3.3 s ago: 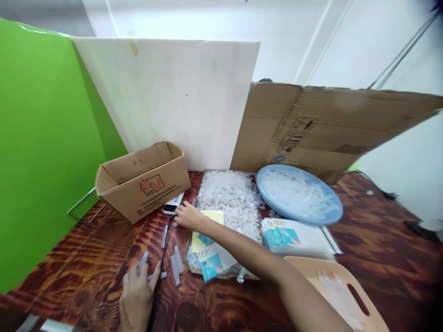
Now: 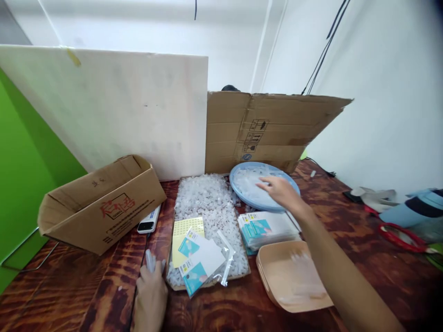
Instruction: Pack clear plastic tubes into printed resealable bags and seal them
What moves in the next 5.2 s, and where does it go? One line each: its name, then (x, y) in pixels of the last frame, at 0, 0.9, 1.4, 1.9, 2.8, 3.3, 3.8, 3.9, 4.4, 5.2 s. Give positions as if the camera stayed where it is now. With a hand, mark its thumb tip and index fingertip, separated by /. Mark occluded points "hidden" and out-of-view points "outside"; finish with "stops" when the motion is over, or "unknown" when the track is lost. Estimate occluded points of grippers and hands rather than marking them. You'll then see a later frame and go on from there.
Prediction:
open cardboard box: (104, 203) (104, 203) (104, 203) (104, 203) (140, 195) stops
bunch of clear tubes: (152, 263) (171, 221) hidden hidden hidden hidden hidden hidden hidden hidden
left hand: (159, 273)/(161, 263) (178, 228)/(181, 228) (276, 192)/(279, 184) unknown
right hand: (252, 184)/(250, 182) (319, 249)/(317, 252) (323, 249)/(319, 252) stops

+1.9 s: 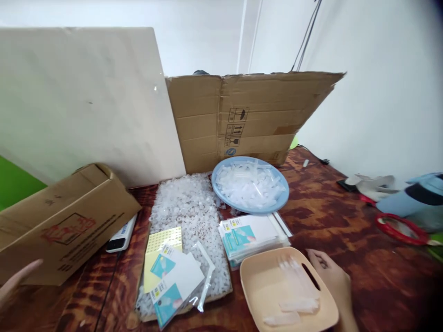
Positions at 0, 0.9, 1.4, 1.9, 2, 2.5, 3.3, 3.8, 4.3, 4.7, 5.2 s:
open cardboard box: (66, 224) (98, 212) (89, 216) stops
peach plastic tray: (288, 290) (288, 290) (288, 290) (288, 290) (288, 290) (288, 290) (288, 290) (299, 293) (287, 308) (294, 325) (293, 295)
right hand: (308, 253)/(307, 255) (307, 256)/(307, 257) (306, 255)/(306, 257) (307, 255)/(306, 257) (307, 255)/(306, 256) (308, 254)/(307, 255) (309, 254)/(308, 255) (283, 203)/(285, 203) (283, 209)/(283, 213) (308, 277)/(297, 263) (282, 284)/(276, 282)

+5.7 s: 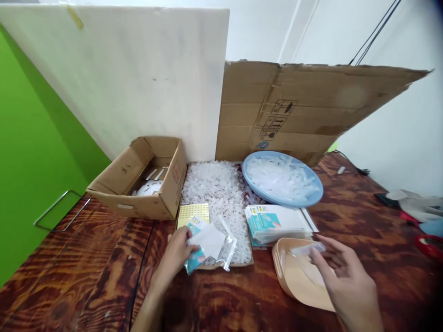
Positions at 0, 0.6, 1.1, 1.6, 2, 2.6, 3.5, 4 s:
printed resealable bag: (204, 247) (204, 277) (208, 272) (200, 276) (206, 285) stops
clear plastic tube: (307, 249) (231, 237) (217, 252) (215, 262) (213, 272) (209, 288) stops
clear plastic tube: hidden hidden hidden hidden hidden (236, 191) (221, 226) (223, 226)
left hand: (194, 246)/(191, 241) (200, 274)/(204, 277) (204, 264)/(208, 268) (194, 261)/(191, 283) (203, 278)/(208, 267) (227, 205)/(225, 205) (219, 218)/(221, 220) (222, 218)/(224, 223)
right hand: (311, 247)/(317, 237) (242, 231)/(244, 229) (242, 242)/(226, 242) (228, 254)/(219, 242) (234, 198)/(237, 192) (237, 190)/(237, 188) (223, 225)/(224, 232) (225, 223)/(225, 228)

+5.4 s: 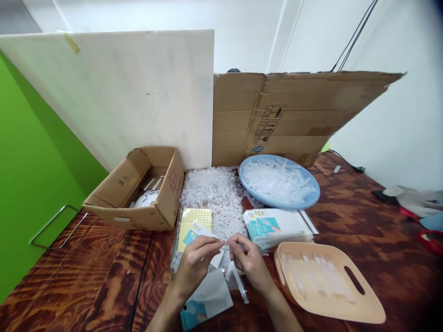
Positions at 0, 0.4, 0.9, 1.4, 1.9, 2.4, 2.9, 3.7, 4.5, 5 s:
printed resealable bag: (206, 300) (206, 300) (206, 300) (211, 297) (201, 321) (204, 325) (213, 311) (211, 289) (218, 307) (229, 285)
clear plastic tube: (226, 244) (215, 250) (217, 264) (227, 265) (246, 281) (239, 285) (230, 270) hidden hidden hidden
white adhesive backing strip: hidden hidden hidden hidden (237, 309) (235, 313) (244, 271) (239, 254) (182, 206) (148, 179)
left hand: (217, 250)/(225, 241) (214, 257)/(215, 249) (209, 257)/(217, 259) (213, 282)/(215, 267) (193, 298)/(196, 299) outside/(191, 326) (202, 313)/(200, 307) (199, 271)/(201, 286) (225, 252)/(230, 251) (144, 168)/(142, 169)
right hand: (229, 241)/(228, 249) (226, 248)/(223, 252) (227, 264)/(222, 264) (232, 259)/(235, 267) (243, 277)/(243, 266) (238, 276)/(241, 269) (230, 274)/(231, 277) (247, 260)/(225, 261) (220, 254)/(213, 260) (229, 251)/(222, 252)

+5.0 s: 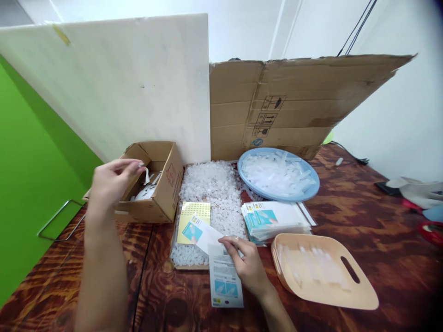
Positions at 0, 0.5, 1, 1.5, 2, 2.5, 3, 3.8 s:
printed resealable bag: (226, 275) (214, 258) (201, 242) (212, 234) (212, 260) stops
left hand: (140, 162)/(139, 164) (205, 258)/(207, 231) (200, 244)/(202, 230) (197, 241)/(199, 242) (194, 283)/(198, 285) (200, 290)/(201, 296) (203, 287)/(203, 292) (203, 288)/(202, 298)
right hand: (225, 242)/(218, 243) (231, 232)/(224, 227) (217, 235)/(217, 234) (224, 246)/(225, 249) (231, 270)/(233, 267) (226, 275)/(232, 277) (228, 292)/(230, 292) (227, 268)/(232, 292)

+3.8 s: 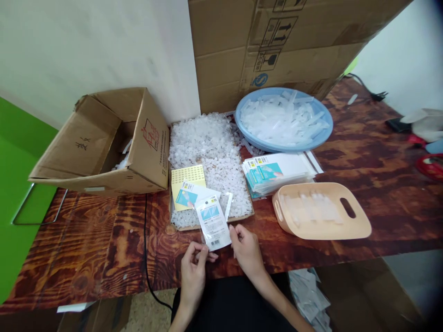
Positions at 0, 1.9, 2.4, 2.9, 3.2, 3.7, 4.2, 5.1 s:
printed resealable bag: hidden (280, 171) (280, 171) (270, 169) (231, 173) (212, 196) (216, 208) (206, 237)
clear plastic tube: hidden hidden (296, 202) (313, 192) (294, 187) (266, 191) (242, 210) (209, 247)
left hand: (207, 245)/(208, 252) (231, 226)/(237, 240) (220, 212)/(223, 217) (249, 167)/(241, 166) (212, 175)/(206, 172) (200, 198)/(200, 196) (199, 204)/(198, 199) (178, 223)/(179, 218)

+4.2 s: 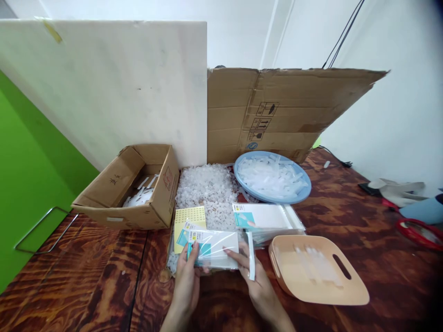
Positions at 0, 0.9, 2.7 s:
printed resealable bag: (214, 249) (202, 283) hidden
clear plastic tube: (237, 253) (204, 295) hidden
left hand: (200, 243)/(198, 239) (177, 263)/(177, 258) (207, 225)/(211, 223)
right hand: (238, 261)/(226, 250) (220, 217)/(212, 216) (213, 220)/(216, 223)

